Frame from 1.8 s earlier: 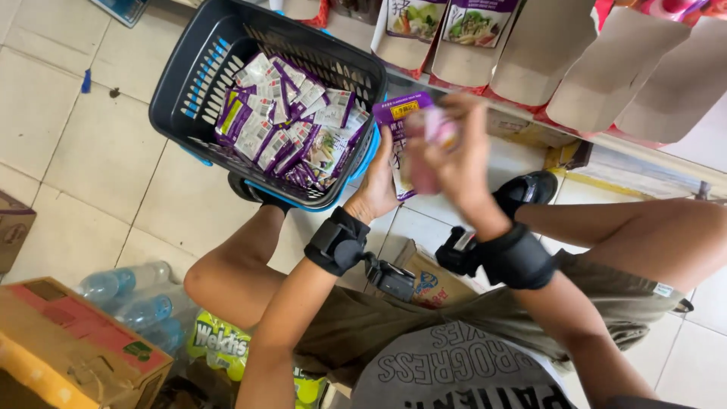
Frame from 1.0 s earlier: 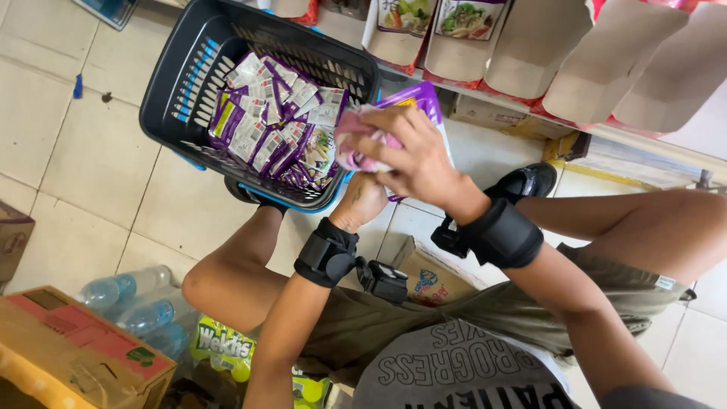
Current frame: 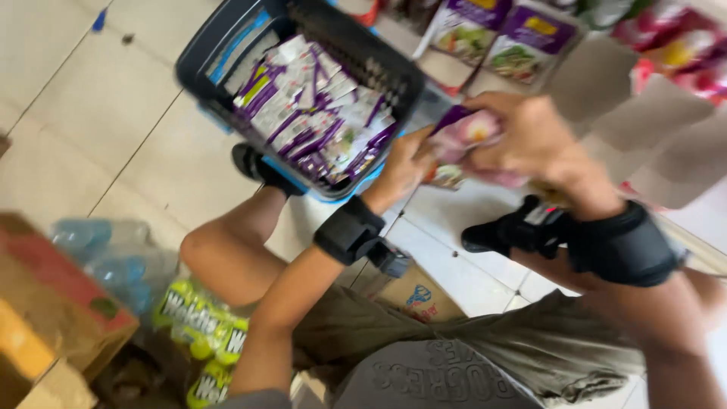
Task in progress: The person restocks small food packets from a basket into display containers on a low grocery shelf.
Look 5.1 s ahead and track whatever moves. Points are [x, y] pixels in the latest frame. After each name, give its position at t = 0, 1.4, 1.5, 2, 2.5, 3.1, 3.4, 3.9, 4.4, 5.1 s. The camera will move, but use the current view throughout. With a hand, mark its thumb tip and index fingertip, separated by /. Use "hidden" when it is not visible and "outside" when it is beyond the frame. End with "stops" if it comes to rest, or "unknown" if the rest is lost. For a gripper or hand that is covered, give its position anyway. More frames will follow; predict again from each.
pink cloth: [471, 142] [452, 134] [450, 154] [456, 151] [478, 100] [401, 159] [488, 102] [457, 135] outside outside
purple pork soup base packet: [449, 148] [455, 6] [455, 6] [455, 6] [455, 6] [455, 6] [455, 6] [455, 6] hidden hidden
purple pork soup base packet: hidden hidden hidden hidden [416, 62] [386, 107] [417, 137] [417, 154] [451, 27] [458, 21]
left hand: [445, 142]/[446, 132] [269, 54]/[261, 50] [283, 78]/[271, 81] [257, 65]/[255, 64] [394, 111]/[403, 75] [363, 104]/[398, 111] [395, 121]/[418, 120] [411, 141]/[424, 126] [364, 114]/[367, 101] [292, 23]/[288, 25]
right hand: [473, 159]/[470, 106] [456, 133]/[458, 109] [450, 154]/[452, 129] [452, 154]/[461, 127] [487, 104]/[500, 69] [397, 177]/[406, 137] [468, 116]/[493, 84] [462, 145]/[454, 100] [468, 11]/outside [466, 5]/outside

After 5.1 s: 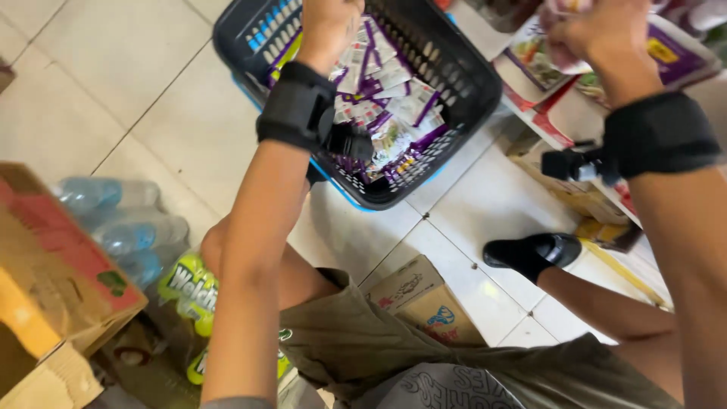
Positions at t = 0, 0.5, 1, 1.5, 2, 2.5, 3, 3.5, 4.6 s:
pink cloth: [565, 28] [521, 178] [549, 157] [564, 210] [490, 190] [560, 175] [526, 206] [555, 130] [497, 234]
purple pork soup base packet: hidden hidden [391, 22] [544, 187] [488, 186] [501, 173] [462, 149] [520, 159] [556, 95]
left hand: [359, 4]/[354, 6] [317, 75]/[289, 46] [375, 31]/[379, 17] [499, 154]/[527, 165] [467, 164]/[485, 163] [483, 141]/[509, 146] [434, 120]/[466, 128] [473, 157]/[475, 141] [361, 69]/[332, 48]
right hand: [559, 33]/[578, 20] [503, 185]/[529, 156] [531, 169]/[556, 138] [560, 213]/[574, 179] [487, 215]/[517, 184] [546, 192]/[594, 168] [518, 220]/[536, 196] [545, 152]/[561, 111] [499, 238]/[516, 213]

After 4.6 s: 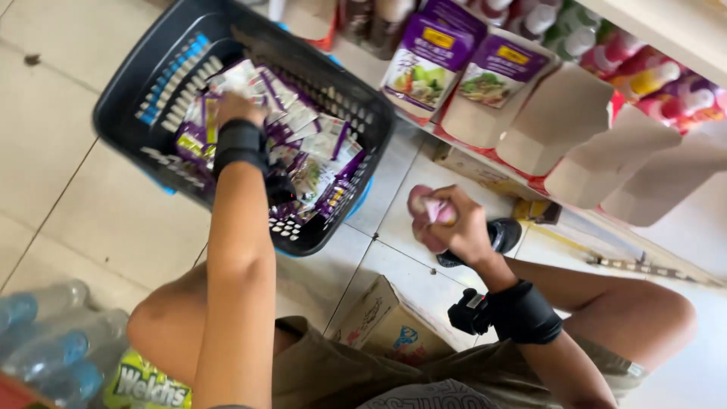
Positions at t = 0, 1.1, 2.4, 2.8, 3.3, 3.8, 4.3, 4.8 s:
pink cloth: [431, 216] [465, 177] [428, 155] [443, 140] [432, 42] [437, 94] [435, 180] [485, 178]
purple pork soup base packet: hidden [407, 165] [411, 137] [400, 152] [418, 72] [417, 62] stops
purple pork soup base packet: hidden hidden hidden hidden hidden hidden [242, 87] [434, 146]
left hand: [269, 107]/[236, 96] [355, 157]/[403, 154] [385, 152]/[401, 136] [389, 165]/[385, 142] [261, 88]/[259, 76] [278, 117]/[219, 103] [234, 92]/[230, 93] [379, 174]/[407, 145]
right hand: [434, 218]/[439, 191] [475, 182]/[465, 136] [427, 173]/[443, 135] [445, 148]/[445, 119] [443, 67]/[450, 44] [439, 108]/[435, 83] [446, 178]/[430, 151] [494, 177]/[480, 143]

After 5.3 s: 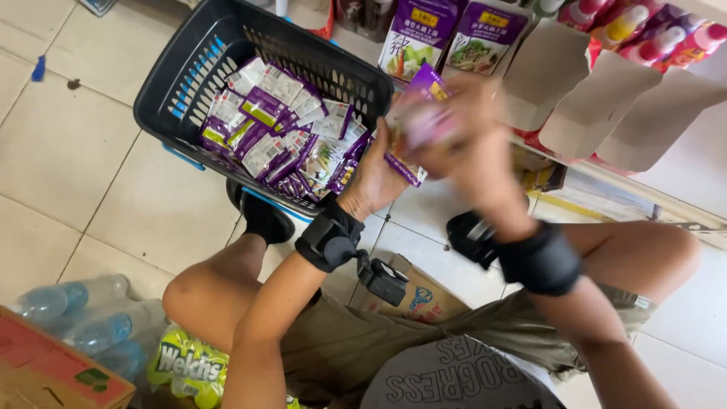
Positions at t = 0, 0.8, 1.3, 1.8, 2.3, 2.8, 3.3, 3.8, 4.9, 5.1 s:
pink cloth: [423, 123] [443, 84] [433, 130] [435, 124] [449, 36] [444, 51] [430, 152] [406, 156] [426, 104] [361, 149]
purple pork soup base packet: [411, 125] [409, 144] [396, 119] [387, 126] [415, 54] [416, 63] [400, 52] stops
left hand: [382, 118]/[422, 107] [366, 130]/[410, 129] [352, 122]/[396, 119] [344, 122]/[384, 119] [391, 152]/[369, 131] [406, 157]/[385, 129] unknown
right hand: [426, 147]/[434, 108] [441, 102]/[448, 67] [433, 143]/[431, 120] [422, 136]/[430, 110] [442, 39]/[448, 10] [439, 68]/[451, 42] [422, 153]/[431, 136] [400, 159]/[407, 138] [418, 121]/[431, 84] [364, 170]/[354, 146]

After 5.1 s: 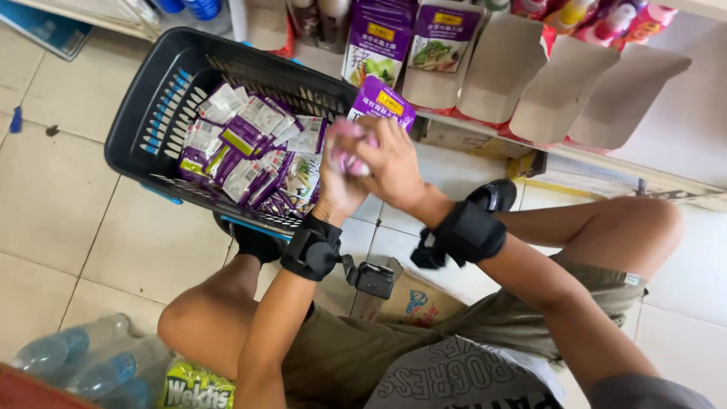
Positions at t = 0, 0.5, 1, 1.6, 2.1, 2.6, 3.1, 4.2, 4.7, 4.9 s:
pink cloth: [349, 149] [365, 162] [387, 152] [418, 68] [477, 91] [517, 51] [501, 46] [412, 162] [421, 126] [439, 118]
purple seafood soup base packet: [378, 114] [375, 115] [379, 108] [392, 143] [439, 112] [501, 60] hidden [488, 95] stops
purple seafood soup base packet: hidden hidden hidden hidden hidden hidden hidden hidden [372, 103] [386, 131]
left hand: [330, 126]/[366, 122] [331, 126]/[377, 121] [343, 131]/[373, 135] [385, 163]/[391, 128] [395, 158]/[384, 111] [412, 182]/[413, 164] [368, 159]/[366, 148] [240, 112]/[234, 117] [344, 127]/[357, 122] [336, 127]/[384, 113]
right hand: [354, 169]/[341, 147] [377, 161]/[383, 135] [391, 162]/[391, 134] [409, 84]/[425, 59] [474, 109]/[469, 79] [509, 65]/[511, 29] [493, 71]/[495, 38] [412, 180]/[411, 155] [433, 121]/[426, 99] [436, 116]/[434, 88]

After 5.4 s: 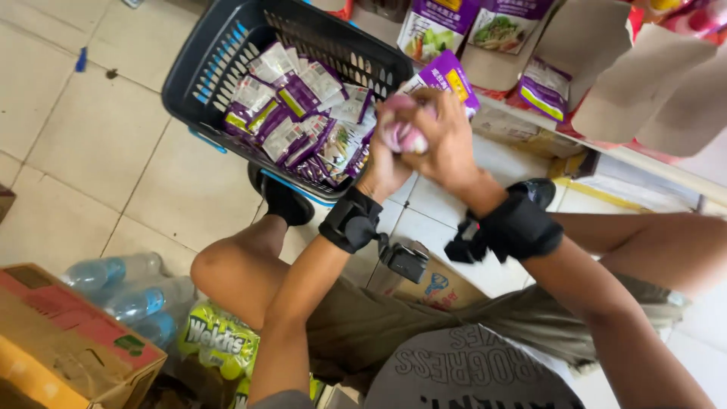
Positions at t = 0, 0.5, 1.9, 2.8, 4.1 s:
pink cloth: [401, 125] [394, 102] [583, 47] [539, 82] [564, 78]
purple seafood soup base packet: [437, 93] [428, 80] [556, 36] [536, 64] hidden
left hand: [378, 99]/[411, 82] [365, 100]/[400, 78] [433, 129]/[434, 118] [426, 130]/[427, 118] [414, 125]/[414, 113]
right hand: [403, 142]/[404, 106] [402, 125]/[402, 80] [575, 59]/[590, 30] [528, 107]/[542, 85] [562, 78]/[578, 52]

